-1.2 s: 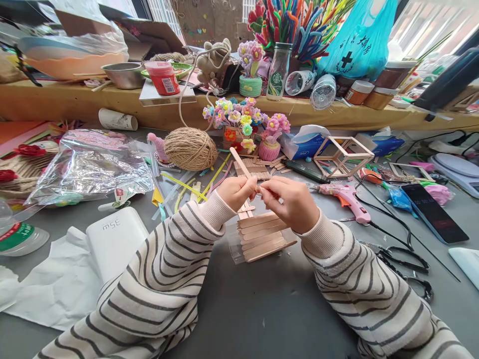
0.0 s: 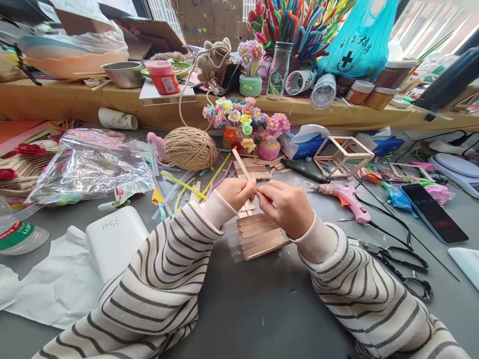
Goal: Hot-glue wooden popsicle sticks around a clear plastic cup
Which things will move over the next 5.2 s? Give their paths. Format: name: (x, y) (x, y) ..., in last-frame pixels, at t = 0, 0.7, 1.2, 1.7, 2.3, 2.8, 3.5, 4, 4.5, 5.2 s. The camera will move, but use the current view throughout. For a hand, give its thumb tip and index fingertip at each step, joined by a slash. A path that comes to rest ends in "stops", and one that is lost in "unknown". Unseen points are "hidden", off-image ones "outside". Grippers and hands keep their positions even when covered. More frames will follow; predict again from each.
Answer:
wooden popsicle stick: (244, 171) (241, 170) (240, 170) (239, 167) (243, 168) (244, 170) (242, 180) (230, 171) (235, 174) (235, 175)
left hand: (256, 181)/(249, 204) (256, 179)/(251, 202) (257, 177)/(248, 201) (254, 175)/(244, 198) (259, 179)/(252, 198) (260, 180)/(255, 199) (263, 180)/(256, 202) (254, 171)/(263, 189) (257, 175)/(264, 193) (256, 178)/(261, 196)
right hand: (259, 192)/(258, 199) (263, 190)/(260, 199) (265, 187)/(260, 196) (265, 184)/(260, 195) (262, 189)/(256, 194) (263, 187)/(260, 194) (270, 183)/(264, 187) (284, 171)/(276, 171) (286, 171)/(290, 184) (266, 186)/(259, 183)

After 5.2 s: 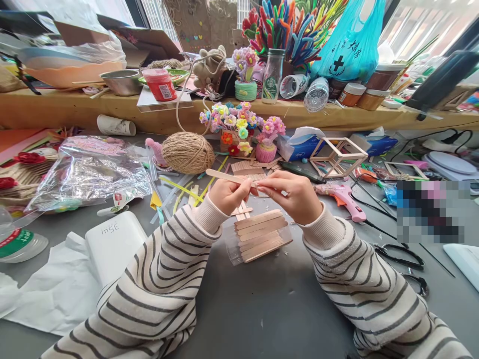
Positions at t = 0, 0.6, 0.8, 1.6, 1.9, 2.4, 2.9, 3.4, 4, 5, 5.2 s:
left hand: (252, 181)/(257, 199) (252, 183)/(251, 205) (254, 184)/(252, 206) (255, 184)/(247, 204) (256, 184)/(246, 203) (251, 181)/(243, 202) (253, 185)/(247, 200) (254, 186)/(249, 200) (254, 187)/(246, 201) (252, 183)/(246, 202) (253, 184)/(252, 201)
right hand: (262, 188)/(255, 186) (258, 191)/(252, 192) (259, 192)/(254, 196) (262, 189)/(255, 193) (261, 190)/(257, 193) (271, 183)/(263, 178) (260, 192)/(251, 192) (258, 194)/(253, 195) (260, 192)/(258, 199) (261, 187)/(250, 192) (260, 190)/(251, 191)

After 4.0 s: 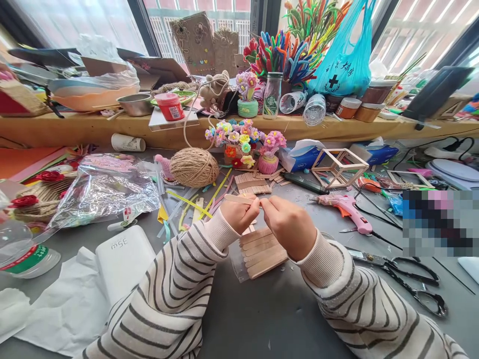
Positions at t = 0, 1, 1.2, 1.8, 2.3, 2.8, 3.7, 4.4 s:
wooden popsicle stick: (242, 199) (236, 196) (237, 195) (242, 200) (239, 197) (236, 192) (242, 192) (242, 188)
left hand: (259, 200)/(251, 214) (257, 197)/(251, 215) (258, 198)/(257, 214) (260, 199)/(252, 213) (259, 196)/(254, 215) (259, 196)/(248, 218) (261, 199)/(249, 224) (257, 199)/(254, 216)
right hand: (265, 206)/(263, 212) (266, 201)/(255, 205) (265, 204)/(256, 204) (267, 202)/(261, 206) (269, 196)/(260, 203) (265, 203)/(267, 211) (261, 206)/(268, 220) (261, 211)/(258, 215)

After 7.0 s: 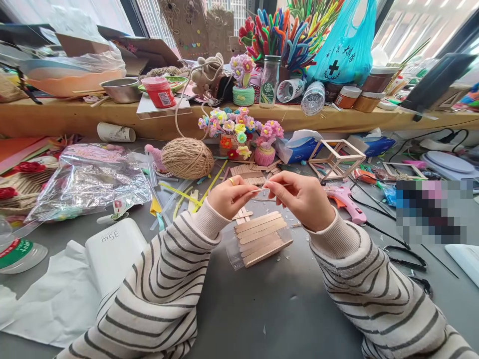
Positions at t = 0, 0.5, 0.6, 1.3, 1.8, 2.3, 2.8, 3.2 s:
wooden popsicle stick: (251, 189) (248, 211) (246, 216) (262, 221) (289, 204) (273, 234) (277, 229) (276, 231)
clear plastic cup covered with popsicle sticks: (258, 240) (258, 240) (258, 240) (267, 240) (273, 234) (270, 230) stops
left hand: (259, 195)/(261, 190) (230, 166)/(241, 174) (229, 165)/(239, 173) (234, 167)/(234, 179) (253, 254)/(253, 222) (250, 255)/(253, 222) (252, 261)/(262, 233) (248, 259)/(261, 235)
right hand: (268, 185)/(267, 190) (259, 215)/(246, 221) (258, 217)/(245, 221) (272, 214)/(260, 215) (301, 210)/(292, 206) (292, 232)/(295, 232) (287, 232)/(291, 222) (287, 234)/(285, 214)

